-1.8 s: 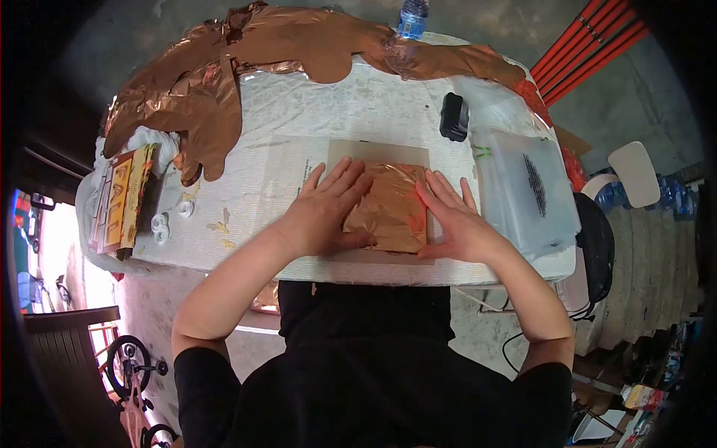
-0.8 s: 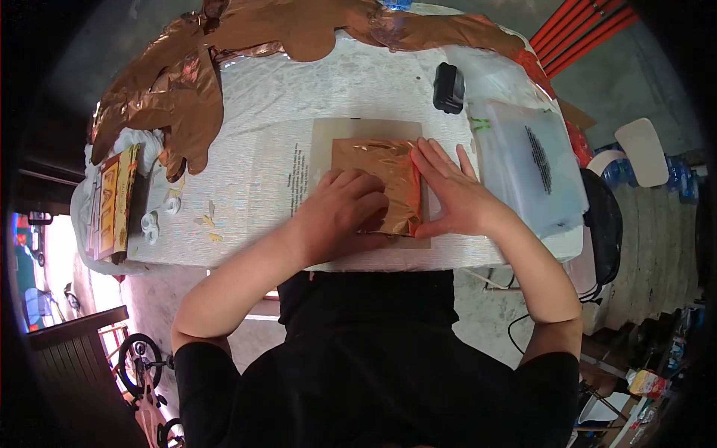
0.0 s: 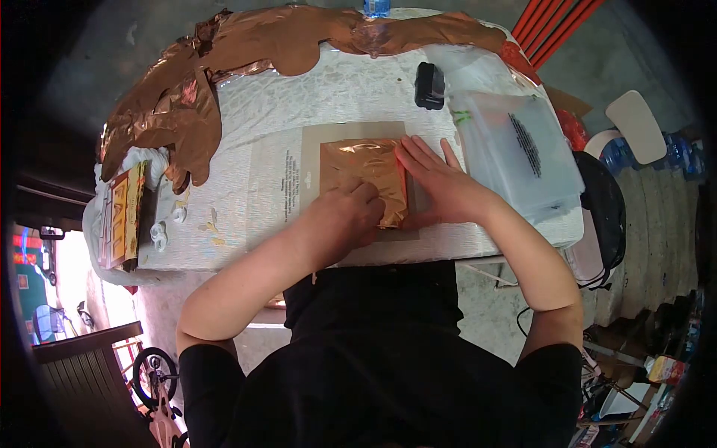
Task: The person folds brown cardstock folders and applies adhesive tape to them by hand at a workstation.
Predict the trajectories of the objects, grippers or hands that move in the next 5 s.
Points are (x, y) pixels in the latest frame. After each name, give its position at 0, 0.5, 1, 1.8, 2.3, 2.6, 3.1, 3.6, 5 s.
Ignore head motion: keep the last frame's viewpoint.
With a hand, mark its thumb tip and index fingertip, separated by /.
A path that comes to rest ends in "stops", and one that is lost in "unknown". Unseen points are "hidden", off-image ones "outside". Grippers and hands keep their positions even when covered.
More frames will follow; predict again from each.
left hand: (368, 228)/(373, 214) (370, 227)/(372, 218) (368, 229)/(375, 216) (367, 229)/(368, 223) (370, 230)/(373, 215) (375, 223)/(379, 213) (351, 252)/(372, 230) (353, 232)/(366, 222) (358, 244)/(376, 222)

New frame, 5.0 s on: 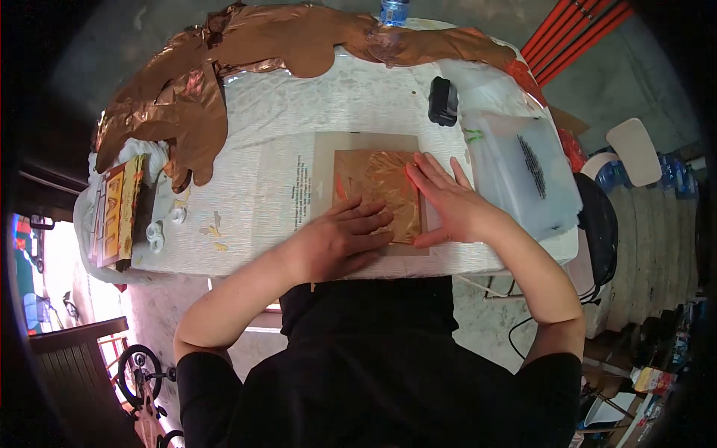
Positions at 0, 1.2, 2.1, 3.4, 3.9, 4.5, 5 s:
folded copper foil on cardstock backing: (375, 194) (362, 195) (328, 195) (323, 182) (312, 187) (314, 188) (319, 183)
clear plastic bag with warning text: (300, 189) (297, 188) (324, 194) (323, 186) (311, 190) (315, 190) (322, 186)
left hand: (369, 257)/(388, 236) (366, 239)/(357, 180) (349, 241)/(337, 189) (376, 279)/(371, 237) (370, 278)/(371, 241) (338, 245)/(342, 218) (363, 213)/(364, 178)
right hand: (419, 244)/(411, 164) (411, 245)/(400, 164) (386, 204)/(387, 154) (380, 203)/(379, 203) (370, 205)/(372, 202) (416, 235)/(423, 230) (493, 104)/(494, 103)

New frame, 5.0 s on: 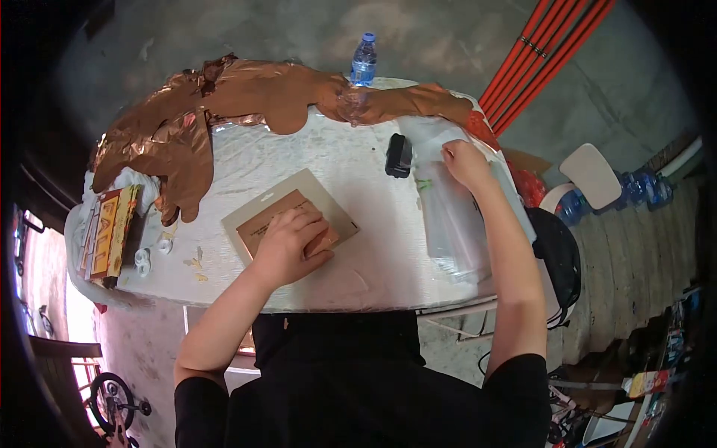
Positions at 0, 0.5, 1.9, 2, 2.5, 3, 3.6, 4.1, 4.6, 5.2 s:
folded copper foil on cardstock backing: (288, 227) (286, 229) (285, 232) (285, 233) (285, 233) (284, 236) (283, 239) (284, 238) (282, 238) (269, 243)
clear plastic bag with warning text: (290, 230) (290, 231) (289, 238) (288, 238) (288, 238) (287, 241) (286, 242) (287, 241) (285, 241) (272, 245)
left hand: (324, 254)/(325, 224) (320, 251)/(321, 244) (322, 255)/(334, 238) (321, 256)/(331, 239) (320, 256)/(327, 243) (283, 258)/(287, 237) (286, 263)/(291, 238) (288, 262)/(293, 236) (283, 277)/(285, 253) (251, 294)/(252, 287)
right hand: (443, 154)/(445, 153) (437, 151)/(443, 147) (349, 240)/(354, 236) (350, 239)/(353, 234) (349, 236)/(340, 228) (327, 277)/(321, 269) (292, 298)/(292, 290) (345, 263)/(348, 257) (432, 288)/(454, 292) (345, 270)/(336, 252)

